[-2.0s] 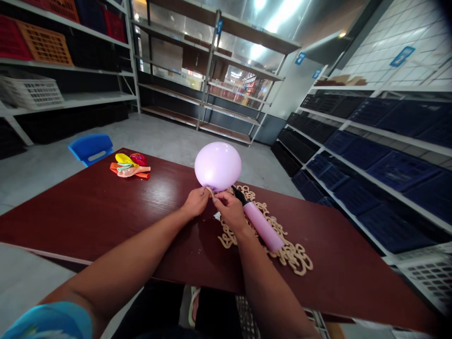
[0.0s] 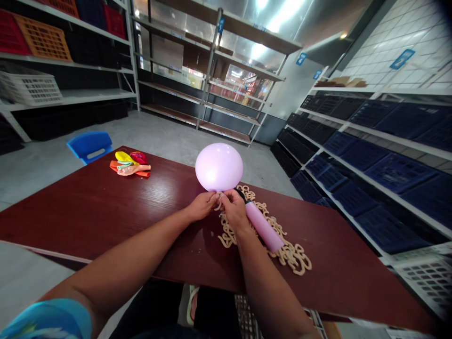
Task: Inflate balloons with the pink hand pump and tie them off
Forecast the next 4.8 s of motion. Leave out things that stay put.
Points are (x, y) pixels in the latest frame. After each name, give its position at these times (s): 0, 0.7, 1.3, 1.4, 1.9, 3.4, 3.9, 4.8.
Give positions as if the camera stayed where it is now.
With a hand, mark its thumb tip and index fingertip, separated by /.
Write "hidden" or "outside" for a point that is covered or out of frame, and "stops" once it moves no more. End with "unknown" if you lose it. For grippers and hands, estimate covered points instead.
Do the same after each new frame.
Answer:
inflated lilac balloon: (219, 168) (216, 166) (217, 167) (213, 167) (207, 170) (201, 153) hidden hidden
red Hello Kitty balloon: (138, 157) (138, 157) (138, 157) (138, 157) (138, 157) (138, 157) (146, 158) (189, 167)
beige curved balloon clip: (218, 202) (215, 199) (216, 198) (218, 197) (221, 199) (201, 169) hidden hidden
left hand: (220, 194)/(218, 205) (219, 192)/(217, 204) (221, 192)/(216, 202) (222, 194)/(217, 203) (224, 204)/(217, 210) (191, 169)/(188, 166) (144, 159)/(143, 158) (181, 151)/(180, 146)
right hand: (221, 194)/(223, 198) (221, 194)/(219, 192) (222, 194)/(221, 193) (225, 194)/(223, 193) (228, 194)/(226, 194) (215, 201)/(213, 197) (215, 202)/(212, 200) (217, 198)/(216, 195)

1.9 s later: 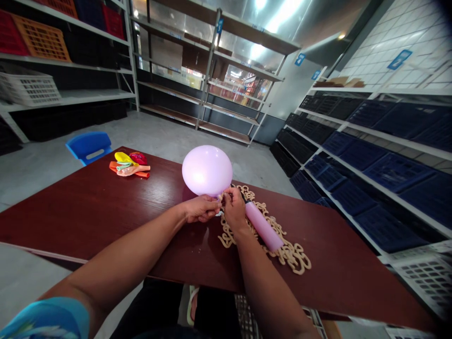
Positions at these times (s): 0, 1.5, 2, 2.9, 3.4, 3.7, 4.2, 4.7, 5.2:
inflated lilac balloon: (207, 170) (201, 153) hidden hidden hidden hidden hidden hidden hidden
red Hello Kitty balloon: (138, 157) (138, 157) (145, 159) (190, 167) (223, 211) (224, 209) (229, 204) (184, 178) (181, 186)
beige curved balloon clip: (220, 199) (200, 169) hidden hidden hidden hidden hidden hidden hidden
left hand: (224, 205)/(217, 210) (191, 169)/(188, 167) (144, 159)/(143, 158) (180, 152)/(180, 147) (217, 190)/(214, 189) (209, 199)/(223, 226) (209, 183)/(232, 196) (197, 177)/(199, 174) (198, 177)/(202, 176)
right hand: (227, 194)/(225, 194) (215, 201)/(213, 198) (215, 202)/(212, 200) (217, 198)/(216, 195) (215, 198)/(216, 191) (216, 198)/(215, 192) (220, 200)/(214, 193) (224, 195)/(220, 193) (252, 221)/(262, 215)

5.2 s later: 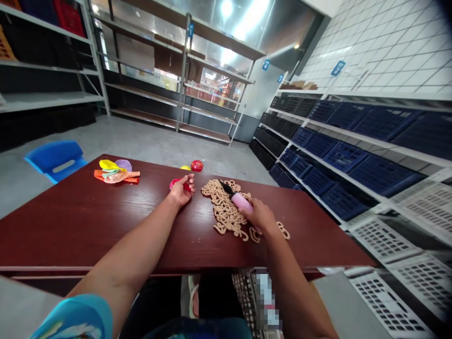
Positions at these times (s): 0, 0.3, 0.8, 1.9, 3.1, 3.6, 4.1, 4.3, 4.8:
red Hello Kitty balloon: (177, 185) (176, 184) (174, 184) hidden (179, 129) (167, 122) (152, 113) (170, 137) (148, 80)
pink hand pump: (244, 205) (242, 204) (227, 212) (202, 190) (210, 180) (213, 176) (210, 184) (210, 186) (216, 184)
left hand: (189, 176)/(193, 175) (189, 178)/(190, 173) (188, 177)/(189, 171) (161, 167)/(164, 179) (173, 136)/(183, 136) unknown
right hand: (241, 208)/(249, 201) (244, 214)/(249, 202) (235, 224)/(236, 208) (206, 200)/(214, 184) (210, 195)/(218, 186) (212, 193)/(219, 186) (211, 198)/(216, 189) (211, 199)/(215, 190) (212, 197)/(216, 186)

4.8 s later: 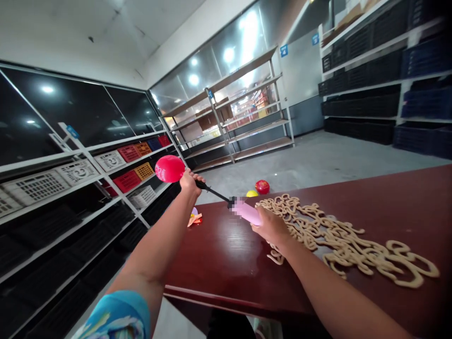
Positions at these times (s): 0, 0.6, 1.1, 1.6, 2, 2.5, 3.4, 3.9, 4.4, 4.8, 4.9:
red Hello Kitty balloon: (170, 169) (192, 179) (166, 178) (182, 176) (189, 179) (159, 169) (155, 165) (190, 177) (154, 168) (185, 176) (192, 174)
left hand: (191, 168)/(190, 175) (207, 175)/(210, 188) (181, 166)/(188, 177) (199, 177)/(201, 183) (215, 188)/(213, 186) (187, 176)/(183, 178) (185, 174)/(181, 177) (217, 189)/(214, 191) (190, 175)/(186, 176) (218, 184)/(215, 186) (222, 185)/(219, 187)
right hand: (255, 222)/(256, 209) (257, 224)/(257, 212) (254, 224)/(256, 210) (259, 223)/(257, 213) (259, 223)/(258, 211) (259, 223)/(255, 211) (257, 224)/(254, 213) (258, 226)/(257, 214) (265, 218)/(261, 205) (264, 221)/(262, 209) (263, 221)/(262, 210)

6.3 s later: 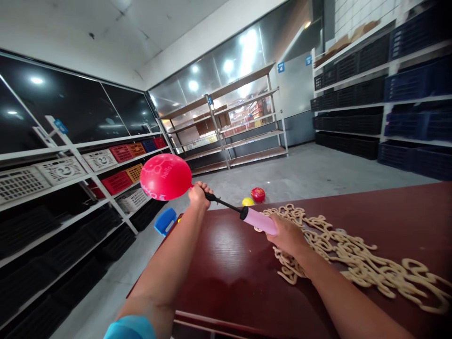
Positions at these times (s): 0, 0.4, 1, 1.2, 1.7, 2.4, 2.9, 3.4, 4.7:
red Hello Kitty balloon: (166, 177) (173, 173) (173, 179) (156, 180) (189, 189) (161, 182) (183, 188) (160, 178) (189, 191)
left hand: (204, 184)/(200, 186) (205, 185)/(202, 188) (208, 189)/(205, 191) (197, 184)/(193, 185) (224, 199)/(221, 201) (200, 193)/(196, 194) (214, 197)/(212, 201) (196, 188)/(193, 191) (220, 198)/(217, 201)

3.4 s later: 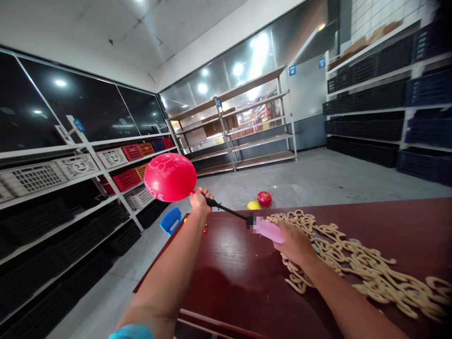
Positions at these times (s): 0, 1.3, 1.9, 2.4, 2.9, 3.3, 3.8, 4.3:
red Hello Kitty balloon: (170, 177) (198, 191) (163, 180) (200, 200) (206, 211) (212, 199) (251, 196) (254, 201)
pink hand pump: (265, 228) (264, 228) (264, 227) (267, 230) (288, 241) (343, 253) (320, 256) (320, 256)
left hand: (205, 189)/(201, 191) (228, 200)/(225, 203) (202, 190)/(199, 191) (230, 206)/(228, 208) (236, 217)/(232, 217) (237, 227)/(235, 227) (248, 234)/(247, 237) (253, 234)/(250, 238)
right hand: (279, 239)/(275, 227) (277, 241)/(275, 227) (282, 237)/(277, 227) (271, 243)/(273, 226) (273, 245)/(265, 231) (312, 238)/(313, 228) (245, 238)/(243, 231) (244, 230)/(246, 230)

